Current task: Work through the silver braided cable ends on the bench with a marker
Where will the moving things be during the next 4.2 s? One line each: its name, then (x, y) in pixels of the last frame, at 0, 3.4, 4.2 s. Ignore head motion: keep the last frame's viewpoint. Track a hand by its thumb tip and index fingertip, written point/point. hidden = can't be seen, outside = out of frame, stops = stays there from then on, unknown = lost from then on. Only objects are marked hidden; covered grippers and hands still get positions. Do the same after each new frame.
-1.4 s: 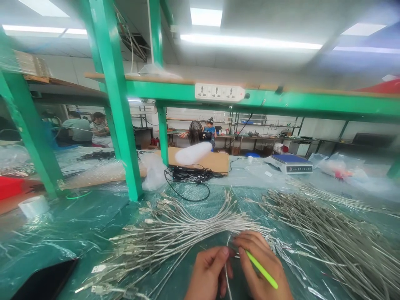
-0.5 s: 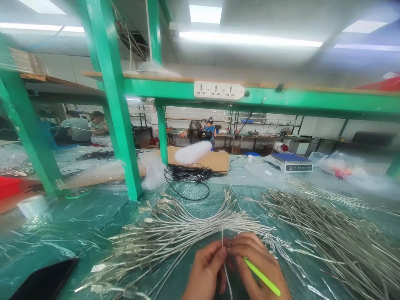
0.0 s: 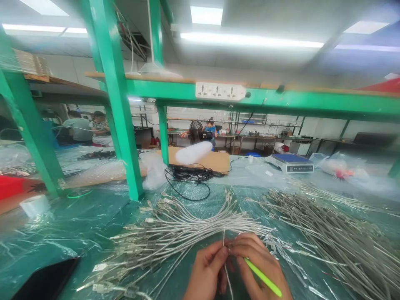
neon green marker-like tool: (262, 277) hidden (266, 258)

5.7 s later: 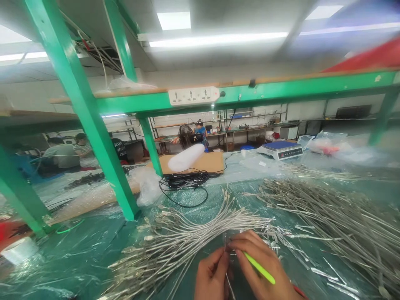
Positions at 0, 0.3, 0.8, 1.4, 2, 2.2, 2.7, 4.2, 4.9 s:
neon green marker-like tool: (259, 267) (266, 257) (260, 271) (260, 266) (261, 272) (261, 272) (260, 275) (259, 273) (263, 277)
left hand: (232, 250)/(238, 271) (234, 252)/(239, 257) (232, 252)/(237, 264) (232, 252)/(240, 272) (225, 247)/(233, 245) (229, 249)/(235, 247) (230, 250)/(239, 250) (230, 250)/(240, 253) (229, 251)/(234, 244)
right hand: (240, 253)/(228, 251) (247, 245)/(237, 239) (240, 257)/(230, 262) (242, 252)/(232, 256) (241, 257)/(231, 260) (240, 259)/(232, 263) (238, 260)/(226, 266) (239, 258)/(228, 263) (241, 260)/(231, 266)

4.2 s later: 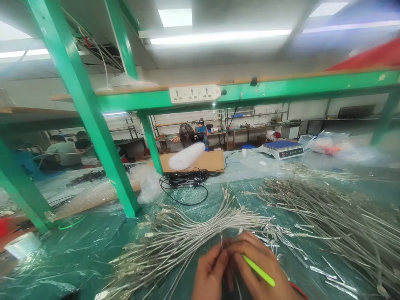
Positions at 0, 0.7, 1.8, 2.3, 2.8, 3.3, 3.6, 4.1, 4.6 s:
neon green marker-like tool: (258, 270) (262, 274) (261, 270) (259, 268) (263, 272) (260, 266) (259, 264) (263, 271) (267, 266)
left hand: (230, 247)/(239, 251) (229, 248)/(233, 241) (231, 250)/(239, 247) (232, 250)/(239, 248) (230, 249)/(236, 244) stops
right hand: (238, 255)/(228, 260) (240, 257)/(230, 263) (241, 254)/(230, 258) (241, 255)/(232, 260) (242, 255)/(232, 259) (241, 251)/(233, 255) (242, 251)/(234, 254) (242, 254)/(232, 258) (245, 251)/(235, 250)

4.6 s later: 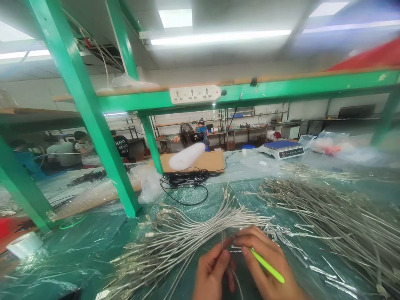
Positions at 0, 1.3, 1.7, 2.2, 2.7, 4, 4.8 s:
neon green marker-like tool: (267, 265) (265, 264) (261, 267) (272, 242) (261, 277) (259, 275) (268, 246)
left hand: (231, 251)/(236, 241) (232, 252)/(238, 243) (233, 251)/(241, 253) (231, 252)/(237, 246) (228, 249)/(234, 242) (229, 250)/(237, 248) (225, 247)/(231, 240)
right hand: (245, 250)/(235, 250) (245, 249)/(234, 250) (243, 251)/(231, 249) (254, 233)/(246, 227) (238, 259)/(228, 264) (238, 261)/(227, 263) (251, 234)/(243, 229)

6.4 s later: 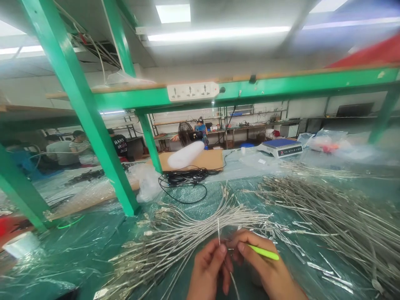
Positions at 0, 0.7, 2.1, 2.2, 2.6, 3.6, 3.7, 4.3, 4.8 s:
neon green marker-like tool: (262, 252) (263, 250) (265, 245) (266, 244) (267, 244) (265, 248) stops
left hand: (226, 244)/(233, 251) (226, 244)/(235, 255) (230, 251)/(241, 249) (231, 251)/(241, 249) (231, 251)/(241, 250) (232, 249)/(241, 254) (231, 248)/(241, 259) stops

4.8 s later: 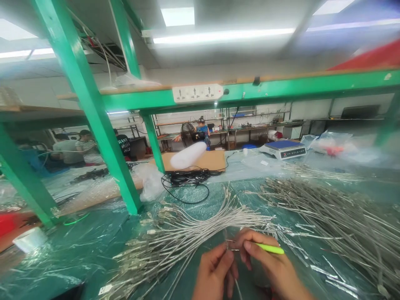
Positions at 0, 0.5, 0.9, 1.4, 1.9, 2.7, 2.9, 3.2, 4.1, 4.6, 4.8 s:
neon green marker-like tool: (268, 247) (268, 244) (267, 245) (265, 241) (266, 240) (268, 262) (267, 262) (264, 253) (263, 259) (268, 273) (267, 271)
left hand: (234, 248)/(245, 259) (235, 249)/(244, 249) (235, 248)/(243, 262) (234, 248)/(242, 257) (231, 246)/(240, 250) (233, 248)/(241, 255) (234, 249)/(241, 249) (234, 249)/(238, 246) (232, 252)/(240, 252) (227, 251)/(234, 263) (229, 252)/(235, 263)
right hand: (245, 242)/(240, 256) (244, 237)/(236, 243) (244, 240)/(236, 244) (245, 236)/(236, 234) (246, 234)/(239, 238) (246, 247)/(232, 245) (245, 247)/(233, 245) (249, 240)/(237, 229) (248, 243)/(236, 234) (246, 257)/(232, 259) (246, 253)/(232, 256)

